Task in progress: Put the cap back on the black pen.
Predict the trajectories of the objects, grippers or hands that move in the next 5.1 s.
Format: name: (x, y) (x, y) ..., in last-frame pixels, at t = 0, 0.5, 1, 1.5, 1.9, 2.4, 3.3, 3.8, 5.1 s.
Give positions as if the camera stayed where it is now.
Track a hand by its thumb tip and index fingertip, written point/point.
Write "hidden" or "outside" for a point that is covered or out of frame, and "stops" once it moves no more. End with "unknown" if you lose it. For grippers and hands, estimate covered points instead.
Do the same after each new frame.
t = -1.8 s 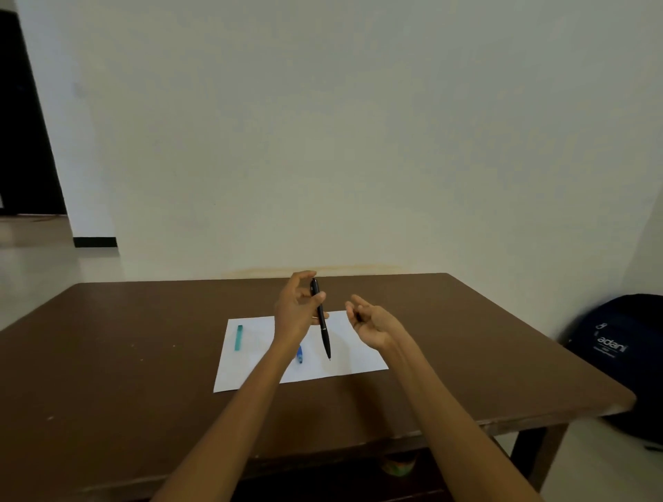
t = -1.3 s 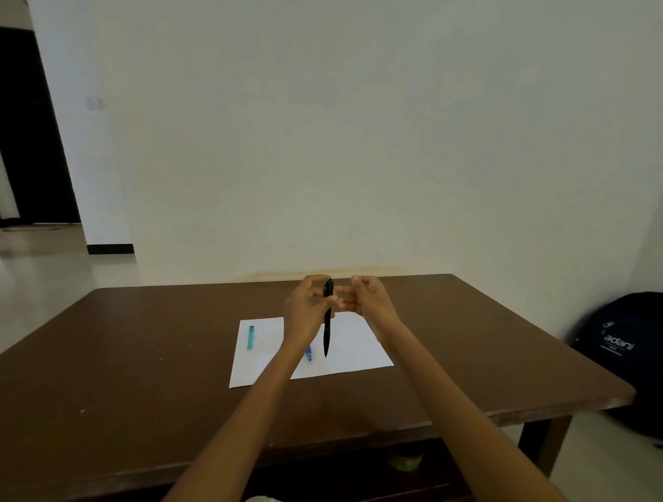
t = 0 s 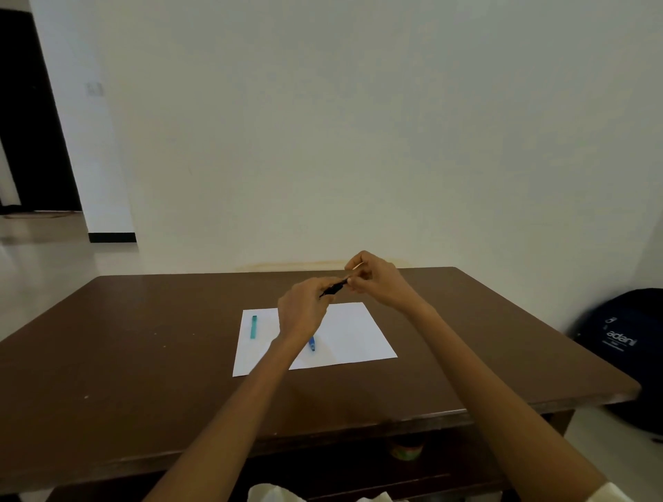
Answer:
black pen: (327, 293) (327, 313) (368, 257) (359, 275) (362, 273) (355, 272) (348, 279) stops
small black pen cap: (355, 269) (341, 274) hidden hidden hidden hidden hidden hidden hidden
left hand: (334, 286)/(332, 275) (339, 284)/(336, 276) (306, 293)/(328, 282) (297, 310)/(326, 293) (290, 301)/(324, 283) (293, 301)/(325, 285) stops
right hand: (350, 277)/(348, 271) (337, 281)/(337, 272) (386, 217)/(370, 227) (373, 243)/(374, 259) (375, 238)/(375, 255) (368, 237)/(367, 254) (356, 242)/(356, 256) (354, 244)/(355, 257) (352, 247)/(351, 259)

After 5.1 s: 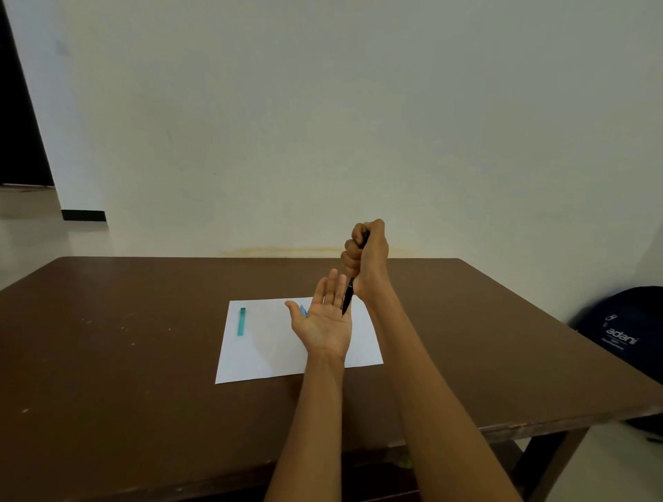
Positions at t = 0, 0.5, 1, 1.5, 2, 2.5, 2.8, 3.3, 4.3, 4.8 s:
black pen: (354, 274) (351, 268) (358, 264) (367, 273) (366, 274) (367, 275) (367, 276) (365, 286) (351, 320) (346, 315)
left hand: (293, 296)/(330, 278) (292, 295)/(330, 277) (291, 293)/(330, 275) (286, 292)/(330, 270) (291, 289)/(336, 272) (294, 288)/(339, 271) (294, 287)/(340, 270) (293, 273)/(329, 270) (338, 274)/(334, 288) (332, 275)/(329, 287)
right hand: (364, 232)/(364, 245) (363, 208)/(344, 227) (378, 212)/(368, 242) (390, 234)/(379, 255) (385, 235)/(376, 255) (385, 237)/(378, 256) (386, 237)/(377, 256) (364, 263)/(350, 263) (347, 304)/(347, 308) (350, 296)/(351, 299)

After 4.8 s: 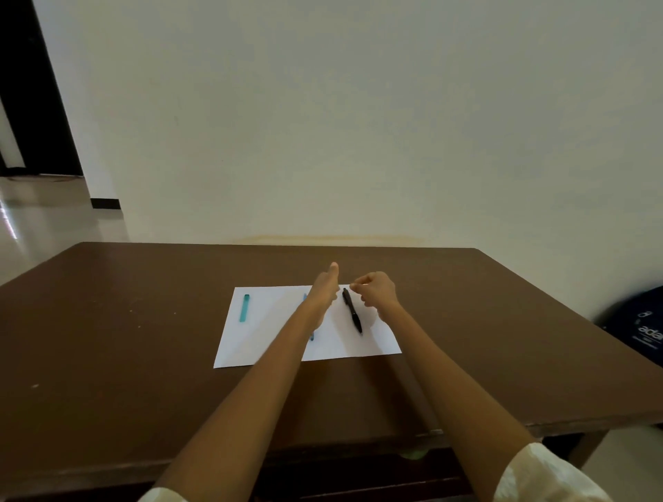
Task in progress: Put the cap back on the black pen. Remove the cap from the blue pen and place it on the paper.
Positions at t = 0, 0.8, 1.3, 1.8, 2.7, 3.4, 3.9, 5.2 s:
blue pen: (310, 319) (287, 310) (273, 319) (281, 312) (272, 315) (266, 308) (275, 315) (272, 311)
small light blue pen cap: hidden (283, 281) (276, 279) (283, 276) (289, 266) (286, 291) hidden (285, 291)
left hand: (333, 263)/(332, 275) (277, 296)/(276, 296) (279, 288)/(282, 291) (282, 288)/(290, 292) (274, 292)/(281, 293) (264, 285)/(272, 285) (276, 289)/(284, 292) (268, 287)/(276, 287)
right hand: (353, 285)/(354, 288) (291, 306)/(301, 296) (292, 273)/(287, 280) (279, 269)/(277, 280) (289, 260)/(288, 269) (286, 279)/(289, 281) (281, 277)/(275, 285) (296, 277)/(294, 281)

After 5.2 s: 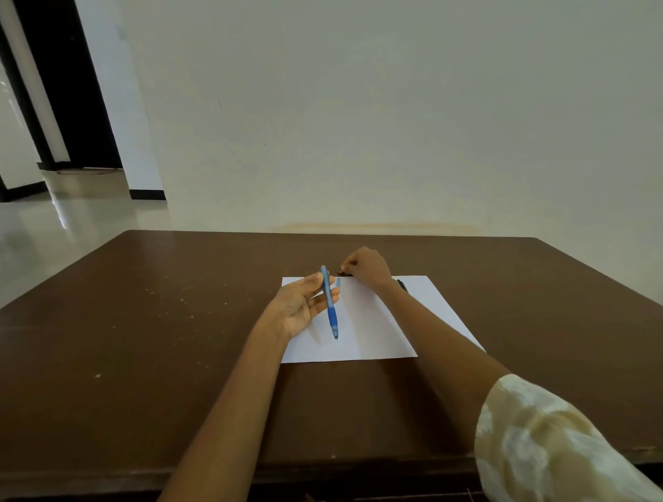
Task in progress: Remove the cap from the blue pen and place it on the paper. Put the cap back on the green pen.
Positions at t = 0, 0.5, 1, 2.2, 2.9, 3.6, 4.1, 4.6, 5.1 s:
blue pen: (330, 302) (351, 310) (361, 313) hidden hidden (352, 315) stops
green pen-like tube: hidden hidden (297, 300) (294, 274) (282, 275) (266, 295) (280, 284) stops
left hand: (324, 277)/(331, 277) (346, 278)/(348, 280) (347, 276)/(354, 289) (295, 274)/(293, 280) (285, 272)/(282, 269) (260, 271)/(257, 266) (273, 265)/(275, 264) (236, 277)/(278, 274) (254, 278)/(278, 277)
right hand: (346, 266)/(344, 270) (346, 284)/(351, 281) (354, 288)/(359, 298) (315, 262)/(312, 268) (289, 261)/(290, 268) (286, 281)/(290, 285) (274, 279)/(275, 269) (281, 288)/(272, 282) (285, 277)/(273, 276)

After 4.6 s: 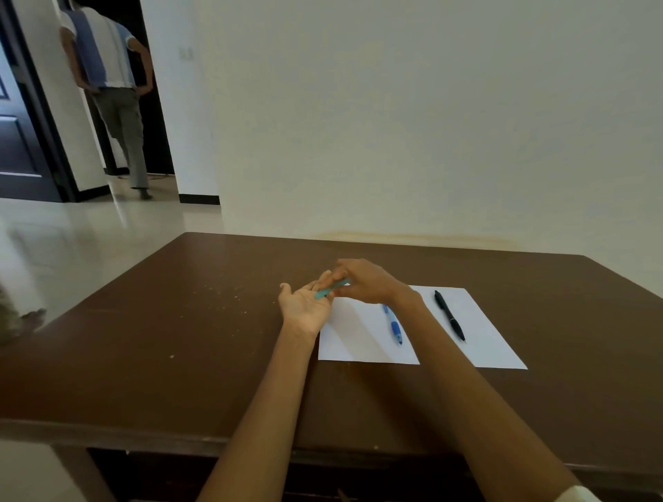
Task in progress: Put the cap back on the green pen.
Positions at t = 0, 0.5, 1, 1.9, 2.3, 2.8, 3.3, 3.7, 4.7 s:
green pen-like tube: (331, 289) (329, 285) (329, 285) (329, 279) (340, 277) (367, 261) (364, 266) (332, 262) (322, 263)
left hand: (286, 280)/(322, 279) (302, 281)/(323, 282) (310, 284)/(325, 280) (310, 285)/(326, 279) (325, 290)/(333, 276) (349, 290)/(342, 270) (355, 304)/(355, 275) (333, 264)/(334, 259) (321, 267)/(321, 265)
right hand: (327, 292)/(318, 286) (332, 282)/(320, 281) (332, 276)/(320, 278) (337, 273)/(326, 266) (350, 270)/(342, 261) (382, 257)/(373, 247) (378, 261)/(370, 253) (344, 270)/(344, 262) (346, 262)/(346, 261)

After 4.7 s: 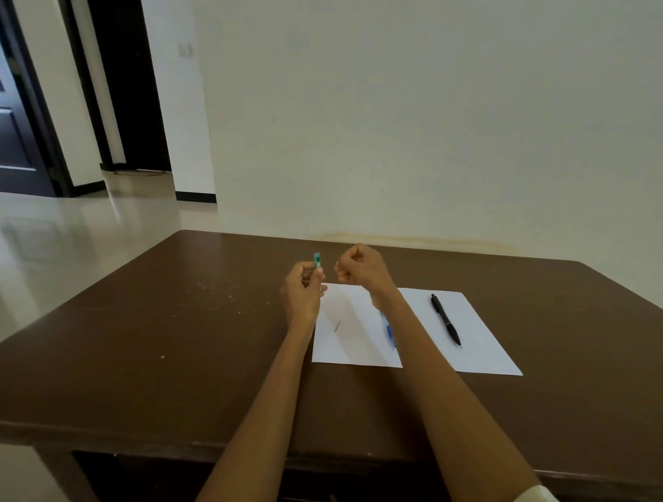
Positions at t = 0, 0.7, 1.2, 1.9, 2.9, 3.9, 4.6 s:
green pen-like tube: (317, 263) (330, 270) (328, 269) (331, 304) stops
small green cap: hidden (333, 262) (329, 259) (333, 289) (329, 294) stops
thin pencil lead: (337, 326) (337, 326) (337, 326) (337, 326) (336, 327) (323, 323) (320, 323)
left hand: (316, 268)/(317, 265) (324, 276)/(325, 271) (326, 272)/(324, 267) (308, 277)/(317, 290) (298, 319)/(307, 326) (311, 316)/(311, 315) (310, 319)/(307, 317)
right hand: (341, 263)/(342, 261) (337, 258)/(332, 252) (337, 262)/(325, 252) (334, 285)/(335, 289) (360, 332)/(335, 320) (344, 322)/(328, 314) (334, 323)/(321, 310)

